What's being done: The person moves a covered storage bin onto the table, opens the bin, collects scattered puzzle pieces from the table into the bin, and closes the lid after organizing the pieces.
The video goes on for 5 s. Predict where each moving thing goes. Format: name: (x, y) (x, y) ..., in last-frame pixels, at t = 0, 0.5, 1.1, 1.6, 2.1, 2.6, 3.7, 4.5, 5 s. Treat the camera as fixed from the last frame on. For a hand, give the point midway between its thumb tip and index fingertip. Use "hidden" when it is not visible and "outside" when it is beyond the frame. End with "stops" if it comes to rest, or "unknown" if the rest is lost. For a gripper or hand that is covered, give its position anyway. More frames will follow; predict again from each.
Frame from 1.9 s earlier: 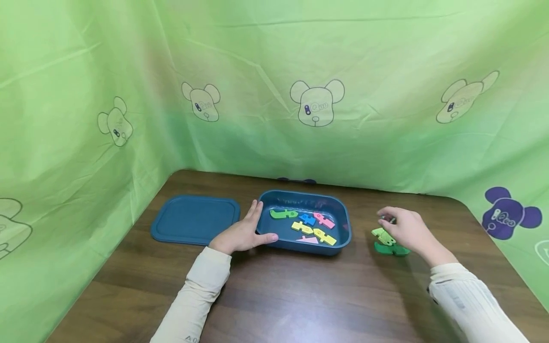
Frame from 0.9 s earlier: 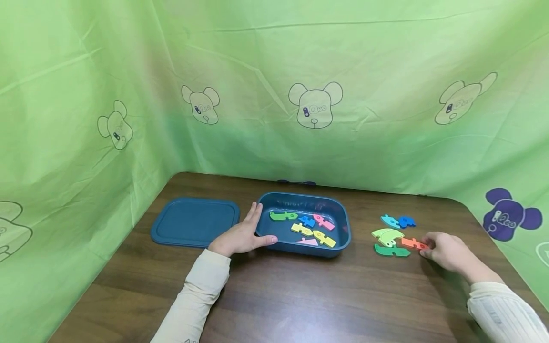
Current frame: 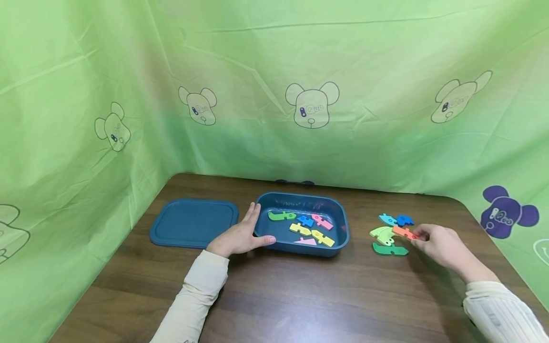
orange puzzle piece: (406, 233) (391, 225) (381, 222) (372, 219) (361, 217) (346, 214) (320, 210) (300, 209) (287, 208)
right hand: (426, 240) (412, 233) (403, 228) (394, 224) (381, 221) (366, 219) (340, 214) (321, 214) (308, 213)

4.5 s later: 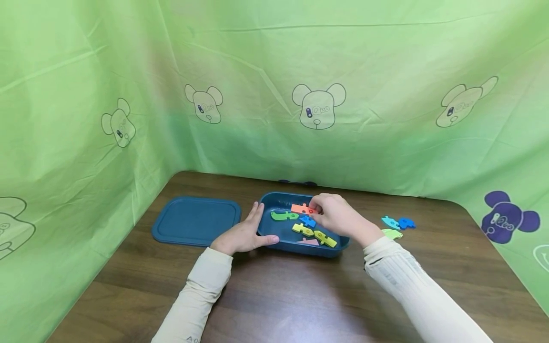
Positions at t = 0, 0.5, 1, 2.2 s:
orange puzzle piece: (304, 210) (291, 208) (284, 211) (280, 229)
right hand: (325, 214) (312, 213) (303, 216) (301, 219)

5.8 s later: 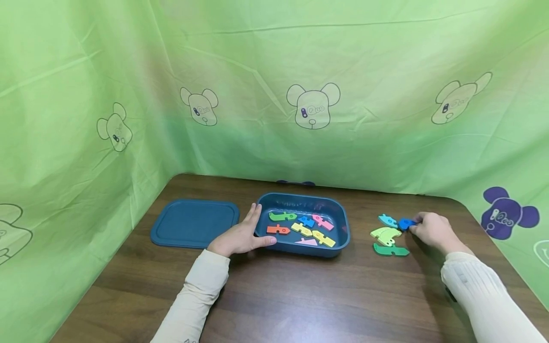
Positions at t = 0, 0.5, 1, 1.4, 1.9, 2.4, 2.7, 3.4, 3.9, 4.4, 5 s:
rounded dark blue puzzle piece: (407, 225) (403, 221) (391, 215) (379, 210) (366, 207) (356, 208) (350, 209) (338, 208) (331, 210) (330, 216) (331, 221)
right hand: (429, 225) (422, 221) (411, 214) (398, 210) (385, 208) (374, 208) (369, 208) (356, 208) (349, 210) (348, 214) (347, 218)

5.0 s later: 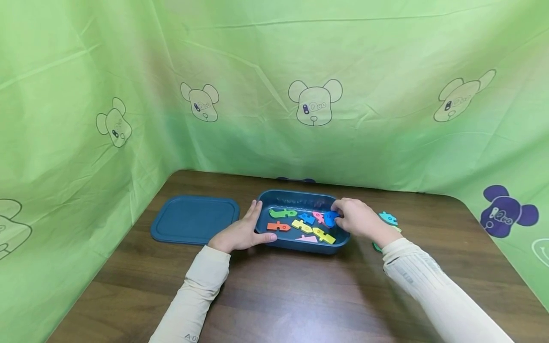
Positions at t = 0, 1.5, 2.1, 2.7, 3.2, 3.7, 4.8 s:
rounded dark blue puzzle piece: (331, 218) (331, 231) stops
long dark green puzzle piece: (377, 248) (392, 247) (389, 248) (380, 229) (360, 218) (337, 211) (297, 218)
right hand: (347, 215) (413, 252) (414, 256) (402, 239) (382, 225) (360, 220) (320, 223)

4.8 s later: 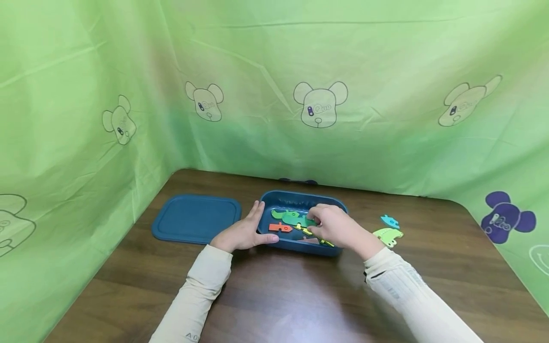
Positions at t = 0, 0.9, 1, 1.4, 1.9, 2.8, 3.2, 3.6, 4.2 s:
long dark green puzzle piece: (299, 220) (280, 230) (280, 230) (278, 230) (276, 230) (283, 237) stops
right hand: (322, 225) (303, 234) (302, 234) (299, 234) (297, 230) (384, 214) (408, 221) (413, 223) (419, 226)

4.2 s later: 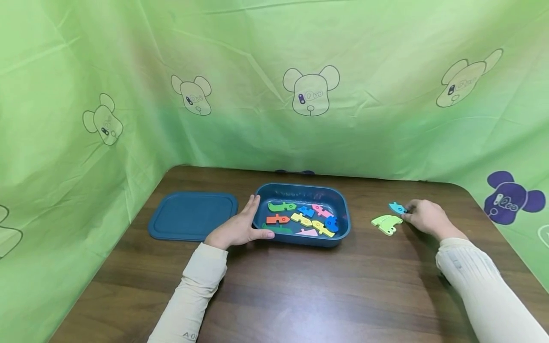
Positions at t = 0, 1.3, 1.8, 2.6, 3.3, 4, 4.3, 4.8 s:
light blue puzzle piece: (398, 208) (362, 196) (345, 200) (310, 211) (296, 225) stops
right hand: (419, 212) (382, 201) (366, 205) (332, 213) (322, 215) (402, 215) (410, 224) (418, 228)

